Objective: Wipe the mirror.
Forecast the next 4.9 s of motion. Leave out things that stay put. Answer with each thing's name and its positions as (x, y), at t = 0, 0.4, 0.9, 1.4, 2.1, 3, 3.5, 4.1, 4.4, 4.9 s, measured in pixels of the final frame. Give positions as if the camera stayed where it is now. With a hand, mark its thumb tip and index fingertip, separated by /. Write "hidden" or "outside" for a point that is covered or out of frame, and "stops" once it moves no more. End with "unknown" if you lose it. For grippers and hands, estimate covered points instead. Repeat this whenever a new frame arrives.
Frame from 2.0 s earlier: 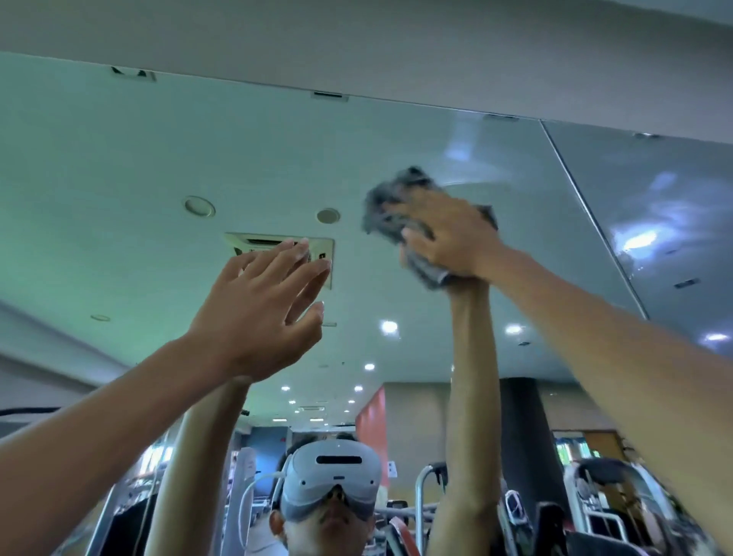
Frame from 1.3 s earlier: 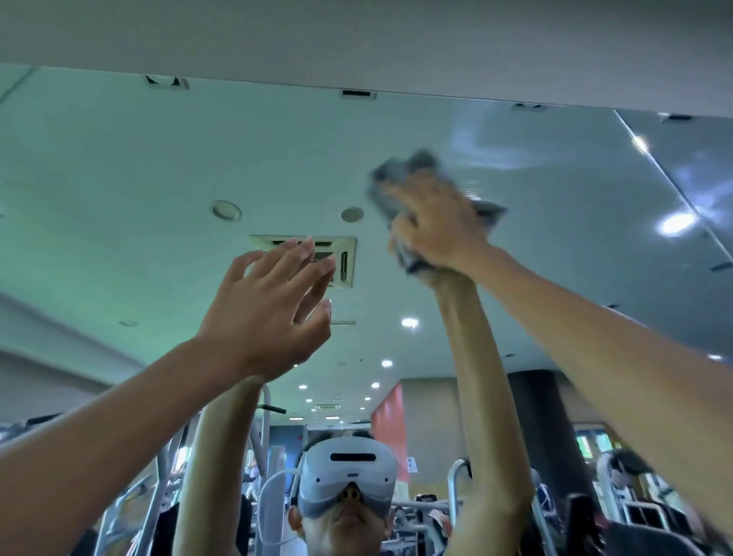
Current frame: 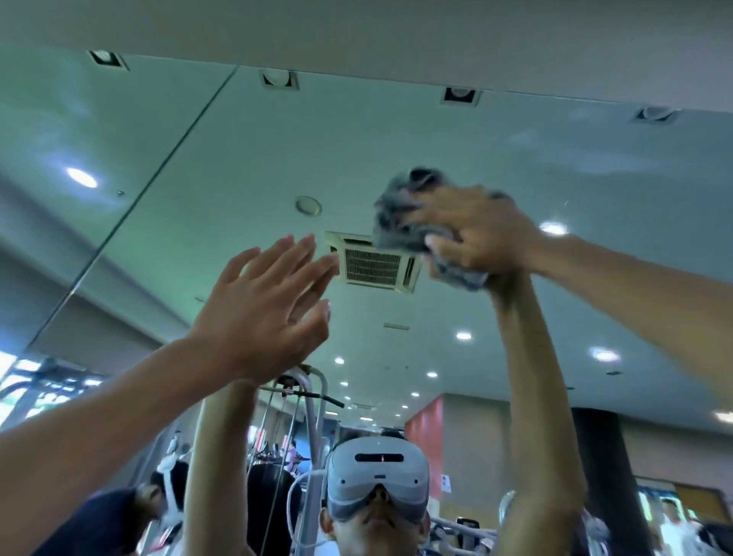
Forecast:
grey cleaning cloth: (435, 226) (370, 220) (333, 168) (274, 163) (178, 203) (300, 199) (507, 197) (619, 247) (657, 276) outside
left hand: (318, 300)/(324, 250) (272, 290)/(269, 239) (205, 301)/(207, 248) (122, 327)/(125, 270) (123, 328)/(122, 271) (142, 328)/(117, 278) (366, 334)/(335, 256) (537, 324)/(501, 253) (618, 333)/(567, 258) (698, 346)/(644, 278)
right hand: (429, 214)/(409, 196) (365, 212)/(342, 195) (305, 168)/(292, 148) (233, 160)/(236, 145) (147, 208)/(122, 199) (292, 193)/(284, 177) (477, 201)/(467, 175) (622, 259)/(575, 235) (673, 291)/(613, 266) outside/(689, 250)

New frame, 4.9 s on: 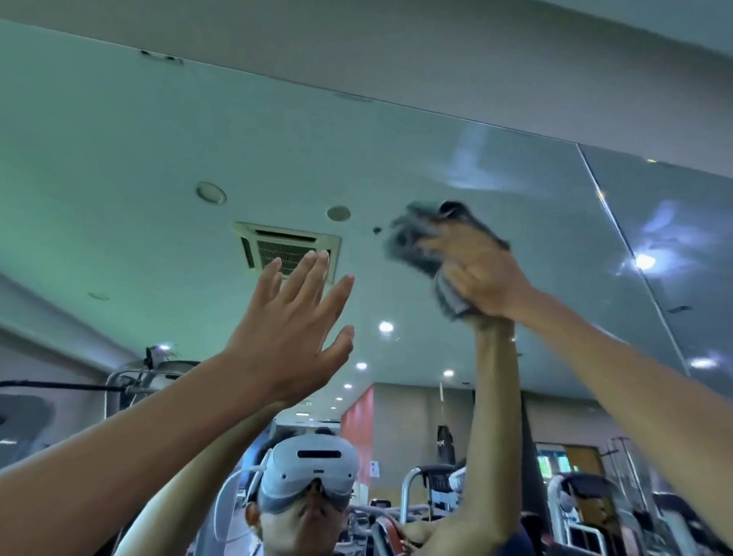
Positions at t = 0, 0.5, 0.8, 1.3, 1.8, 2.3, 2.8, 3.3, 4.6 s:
grey cleaning cloth: (449, 252) (568, 242) (581, 291) (632, 281) (596, 283) (428, 285) (279, 281) (152, 237) outside
left hand: (352, 324)/(348, 265) (419, 353)/(400, 311) (453, 367)/(433, 324) (469, 376)/(456, 328) (435, 384)/(434, 335) (275, 377)/(293, 322) (24, 353)/(58, 296) outside outside
right hand: (447, 262)/(421, 241) (564, 245)/(553, 223) (582, 305)/(545, 276) (599, 284)/(594, 253) (560, 282)/(557, 249) (399, 323)/(375, 289) (266, 303)/(239, 278) (119, 246)/(125, 216) outside

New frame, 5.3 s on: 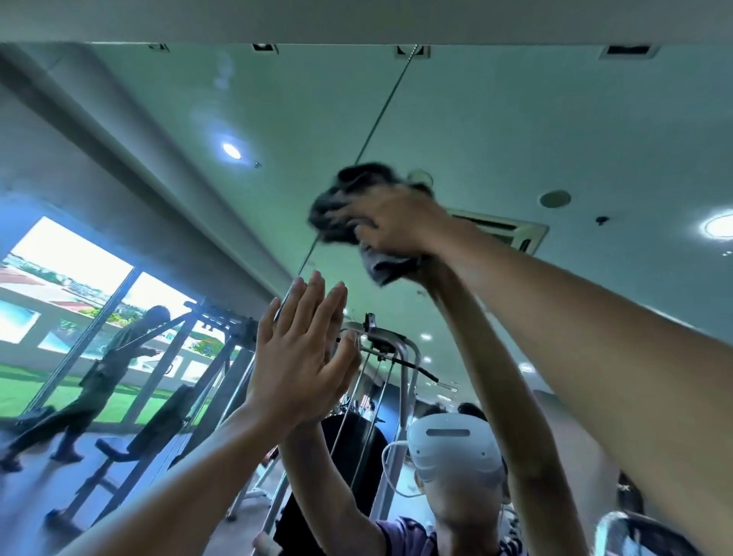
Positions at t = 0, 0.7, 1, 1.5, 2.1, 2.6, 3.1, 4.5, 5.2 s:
grey cleaning cloth: (372, 220) (461, 277) (706, 249) outside outside outside outside outside outside
left hand: (347, 332)/(338, 282) (410, 372)/(379, 310) (515, 406)/(474, 330) outside/(692, 399) outside outside outside (679, 506)/(648, 415) (487, 435)/(487, 363)
right hand: (359, 213)/(339, 193) (430, 306)/(398, 276) (643, 264)/(622, 222) outside outside outside outside outside (679, 381)/(663, 314)

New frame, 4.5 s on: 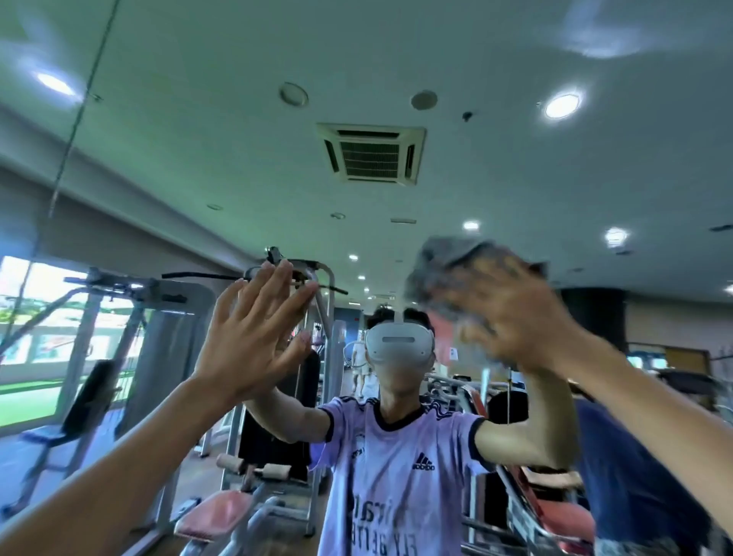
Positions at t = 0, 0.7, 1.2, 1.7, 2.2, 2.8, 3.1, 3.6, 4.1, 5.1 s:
grey cleaning cloth: (472, 289) (369, 224) (186, 266) (123, 230) (98, 202) (55, 349) (150, 286) (270, 360) (485, 376) outside
left hand: (309, 327)/(308, 278) (203, 318)/(205, 268) (117, 313)/(100, 270) (53, 344)/(31, 310) (50, 349)/outside (32, 395)/outside (67, 408)/(43, 370) (199, 411)/(198, 361) (344, 401)/(344, 350) (590, 422)/(586, 374)
right hand: (457, 315)/(423, 280) (313, 252)/(309, 207) (192, 304)/(165, 282) (112, 236)/(96, 214) (71, 241)/(71, 201) (47, 380)/(13, 366) (126, 350)/(100, 311) (282, 397)/(242, 374) (501, 386)/(462, 343) outside

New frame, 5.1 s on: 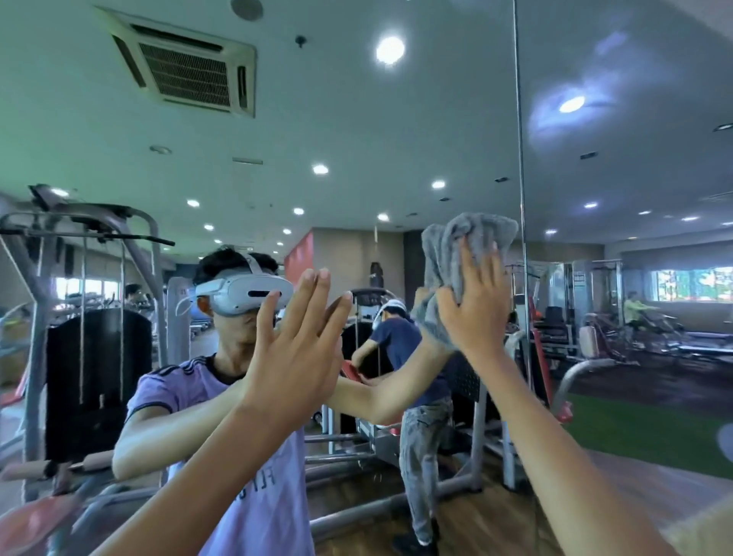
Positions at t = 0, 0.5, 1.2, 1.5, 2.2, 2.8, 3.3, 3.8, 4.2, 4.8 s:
grey cleaning cloth: (464, 269) (469, 322) (522, 283) (484, 333) (307, 369) (137, 391) outside outside outside outside
left hand: (330, 333)/(332, 291) (349, 343)/(350, 299) (346, 353)/(349, 313) (283, 386)/(297, 343) (124, 443)/(139, 391) outside outside outside outside outside
right hand: (437, 289)/(452, 245) (445, 336)/(444, 303) (504, 306)/(503, 271) (481, 353)/(470, 316) (303, 413)/(283, 379) (139, 394)/(102, 352) outside outside outside outside

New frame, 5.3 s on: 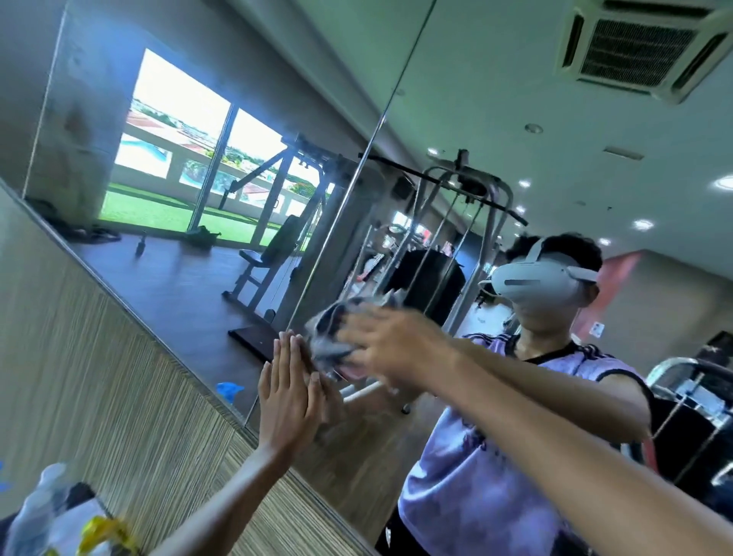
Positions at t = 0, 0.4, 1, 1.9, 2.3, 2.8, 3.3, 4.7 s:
grey cleaning cloth: (355, 332) (441, 377) outside outside outside outside outside (478, 382)
left hand: (309, 374)/(288, 339) (382, 396)/(362, 350) outside outside outside outside outside/(516, 487) (339, 430)/(337, 381)
right hand: (367, 357)/(345, 349) (445, 404)/(430, 393) outside outside outside outside outside (437, 428)/(430, 385)

